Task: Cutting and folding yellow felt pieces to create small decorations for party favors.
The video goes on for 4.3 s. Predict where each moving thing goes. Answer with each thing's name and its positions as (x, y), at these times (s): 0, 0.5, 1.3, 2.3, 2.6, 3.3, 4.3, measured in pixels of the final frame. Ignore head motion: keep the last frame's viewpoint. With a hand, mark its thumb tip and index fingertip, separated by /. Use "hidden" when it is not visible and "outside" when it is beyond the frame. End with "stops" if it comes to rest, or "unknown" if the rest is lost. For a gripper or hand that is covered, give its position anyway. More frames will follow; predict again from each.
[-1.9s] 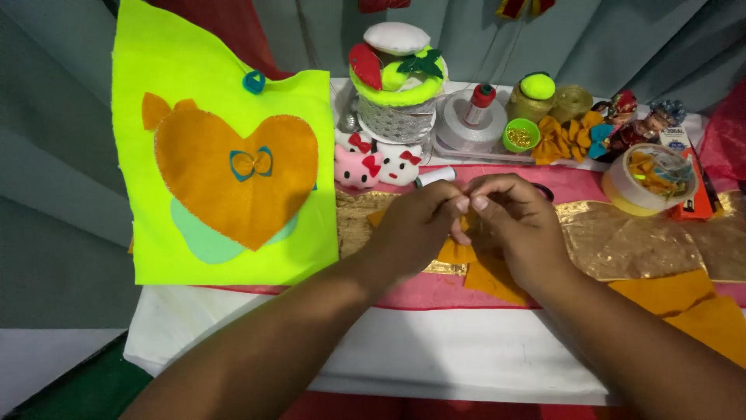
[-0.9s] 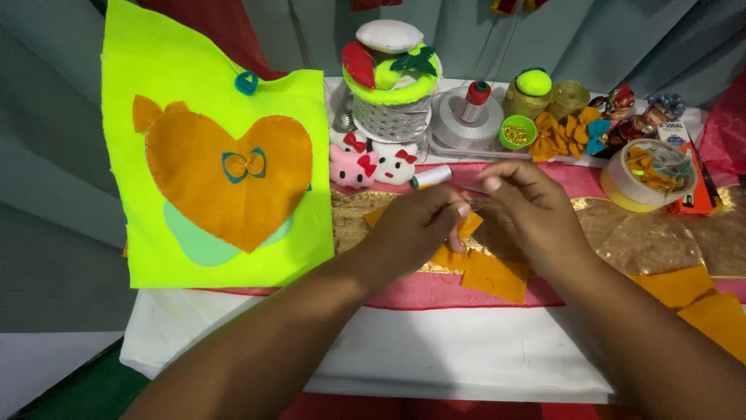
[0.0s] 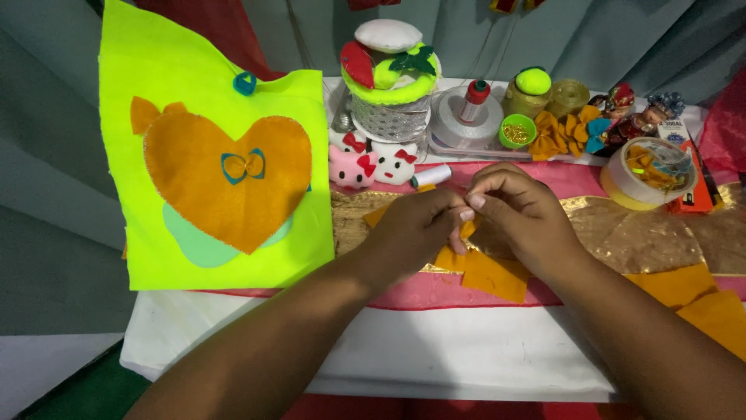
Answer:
yellow felt bow tied with thread: (460, 239) (458, 232) (458, 228) (461, 232) (466, 235) (464, 236) (460, 222)
left hand: (462, 210)/(471, 225) (453, 199)/(467, 203) (450, 194)/(458, 200) (460, 203)/(465, 204) (461, 210)/(473, 205) (451, 197)/(461, 202) (451, 192)/(460, 200)
right hand: (474, 200)/(471, 200) (475, 197)/(465, 191) (459, 215)/(457, 207) (453, 213)/(446, 205) (457, 216)/(451, 214) (464, 217)/(463, 210) (467, 199)/(468, 195)

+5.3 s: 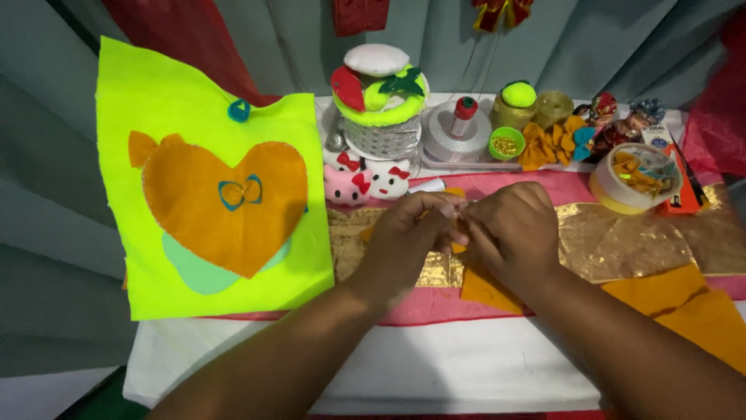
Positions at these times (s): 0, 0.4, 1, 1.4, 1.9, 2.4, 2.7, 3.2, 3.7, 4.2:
yellow felt bow tied with thread: (456, 226) (453, 232) (455, 238) (468, 225) (457, 219) (452, 214) (451, 213) (450, 212) (459, 225) (470, 206)
left hand: (450, 207)/(460, 212) (440, 208)/(452, 215) (447, 208)/(458, 214) (444, 205)/(453, 207) (427, 189)/(432, 197) (422, 190)/(423, 194) (423, 188)/(424, 194) (418, 183)/(418, 190) (435, 197)/(443, 204) (419, 191)/(426, 194)
right hand: (468, 207)/(466, 212) (460, 210)/(456, 202) (460, 207)/(456, 193) (478, 196)/(477, 190) (483, 198)/(479, 194) (481, 195)/(475, 191) (485, 197)/(479, 192) (484, 202)/(479, 198) (469, 212)/(461, 212) (481, 207)/(475, 202)

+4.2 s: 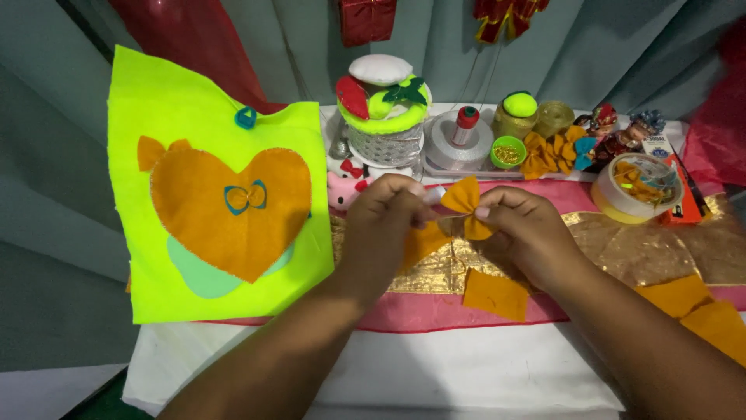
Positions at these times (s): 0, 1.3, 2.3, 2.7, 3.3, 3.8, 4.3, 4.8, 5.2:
yellow felt bow tied with thread: (469, 210) (451, 207) (445, 205) (462, 219) (470, 199) (452, 212) (468, 196) (484, 190) (471, 208)
left hand: (419, 194)/(426, 198) (444, 210)/(443, 206) (436, 204)/(439, 203) (446, 204)/(454, 198) (436, 204)/(450, 196) (445, 208)/(440, 211) (438, 204)/(441, 209) (439, 222)/(455, 207) (461, 217)/(462, 233)
right hand: (480, 211)/(474, 207) (513, 184)/(524, 150) (480, 203)/(478, 217) (480, 206)/(474, 220) (487, 204)/(483, 208) (457, 233)/(457, 228) (487, 203)/(481, 206) (506, 185)/(496, 197) (493, 199)/(483, 211)

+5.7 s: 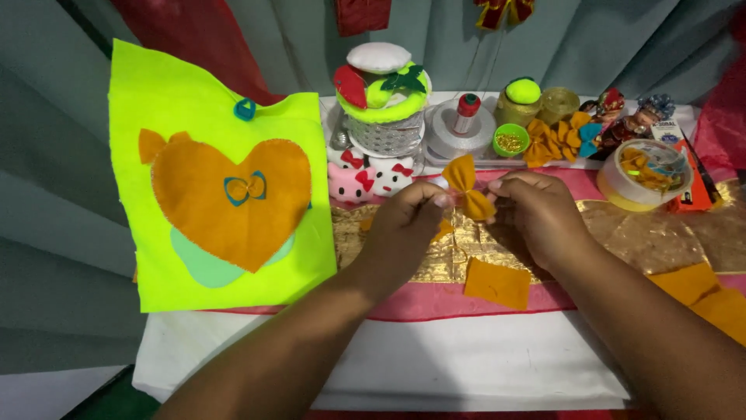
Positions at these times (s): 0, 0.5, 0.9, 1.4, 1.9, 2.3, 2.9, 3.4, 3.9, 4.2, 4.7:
yellow felt bow tied with thread: (466, 191) (467, 213) (469, 219) (471, 230) (467, 217) (470, 211) (460, 223) (454, 228) (450, 234) stops
left hand: (439, 195)/(451, 206) (451, 211)/(457, 219) (460, 221)/(471, 230) (463, 220)/(477, 225) (447, 201)/(459, 204) (455, 202)/(467, 203) (456, 200)/(467, 200) (466, 205)/(477, 211) (463, 208)/(472, 210) (457, 204)/(465, 206) (463, 225)/(470, 212)
right hand: (490, 185)/(487, 195) (486, 197)/(476, 208) (468, 220)/(471, 236) (461, 231)/(485, 254) (478, 221)/(488, 236) (503, 194)/(502, 207) (488, 200)/(489, 214) (470, 216)/(468, 229) (470, 207)/(467, 222) (480, 200)/(475, 216) (479, 200)/(481, 214)

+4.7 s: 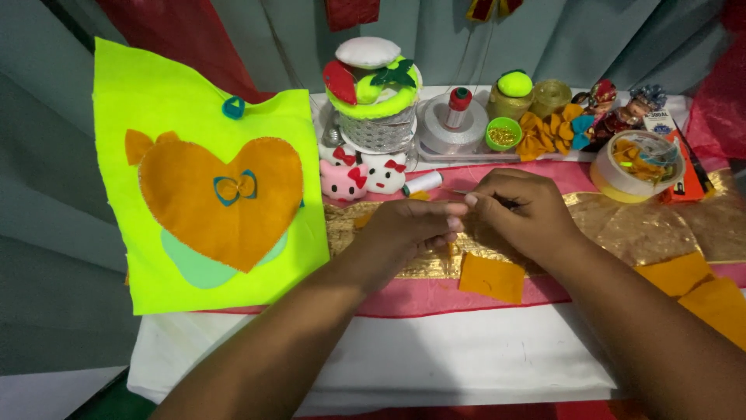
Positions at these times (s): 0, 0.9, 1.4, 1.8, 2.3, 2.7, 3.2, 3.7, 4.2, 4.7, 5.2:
yellow felt bow tied with thread: (443, 232) (440, 235) (442, 231) (438, 222) (450, 204) (441, 210) (436, 217) (435, 215) (439, 217) (434, 227) (428, 243)
left hand: (456, 222)/(463, 208) (442, 200)/(451, 188) (438, 200)/(448, 189) (398, 176)/(405, 164) (441, 206)/(445, 204) (423, 199)/(430, 196) (440, 196)/(436, 192) (433, 193)/(425, 186) (440, 203)/(444, 197) (434, 193)/(441, 196) (437, 203)/(443, 208)
right hand: (472, 196)/(474, 210) (467, 209)/(464, 222) (461, 217)/(461, 224) (458, 213)/(454, 223) (467, 209)/(465, 216) (453, 220)/(453, 224) (451, 223)/(453, 231) (451, 223)/(455, 230) (452, 224)/(453, 232) (454, 227)/(455, 236) (461, 202)/(460, 209)

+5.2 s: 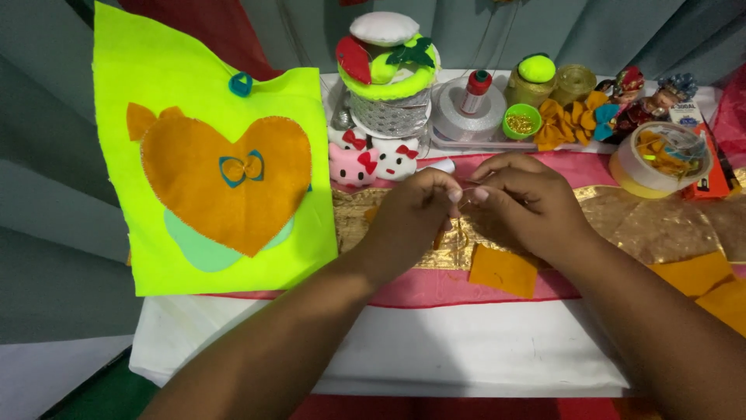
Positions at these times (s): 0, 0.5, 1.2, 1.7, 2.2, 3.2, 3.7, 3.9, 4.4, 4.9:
yellow felt bow tied with thread: (441, 232) (448, 242) (452, 236) (458, 237) (456, 217) (465, 216) (470, 215) (471, 215) (467, 216) (485, 217)
left hand: (452, 191)/(458, 197) (454, 209)/(465, 208) (454, 205)/(466, 205) (458, 199)/(467, 200) (454, 194)/(460, 188) (456, 194)/(463, 180) (458, 197)/(472, 185) (456, 197)/(471, 186) (452, 201)/(474, 187) (469, 204)/(487, 174)
right hand: (477, 191)/(475, 199) (479, 194)/(476, 192) (488, 183)/(484, 174) (475, 196)/(472, 193) (464, 212)/(461, 202) (468, 212)/(459, 163) (477, 215)/(468, 168) (479, 216)/(470, 166) (476, 215)/(472, 168) (485, 192)/(471, 185)

